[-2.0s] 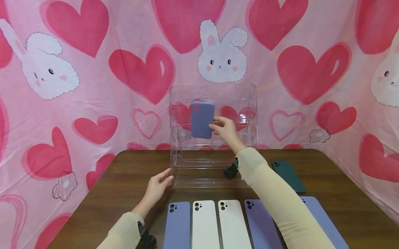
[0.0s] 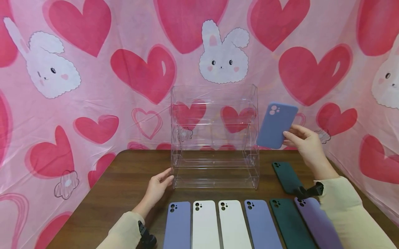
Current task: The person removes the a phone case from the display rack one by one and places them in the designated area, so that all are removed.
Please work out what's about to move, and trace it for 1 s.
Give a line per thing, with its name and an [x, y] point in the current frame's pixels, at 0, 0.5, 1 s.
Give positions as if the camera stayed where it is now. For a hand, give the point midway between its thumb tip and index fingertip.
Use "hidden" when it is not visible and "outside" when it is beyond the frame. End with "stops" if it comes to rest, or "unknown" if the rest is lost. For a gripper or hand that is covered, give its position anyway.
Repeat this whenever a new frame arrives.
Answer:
periwinkle blue phone case: [277, 126] [300, 132] [312, 143]
right hand: [287, 130] [311, 137] [325, 146]

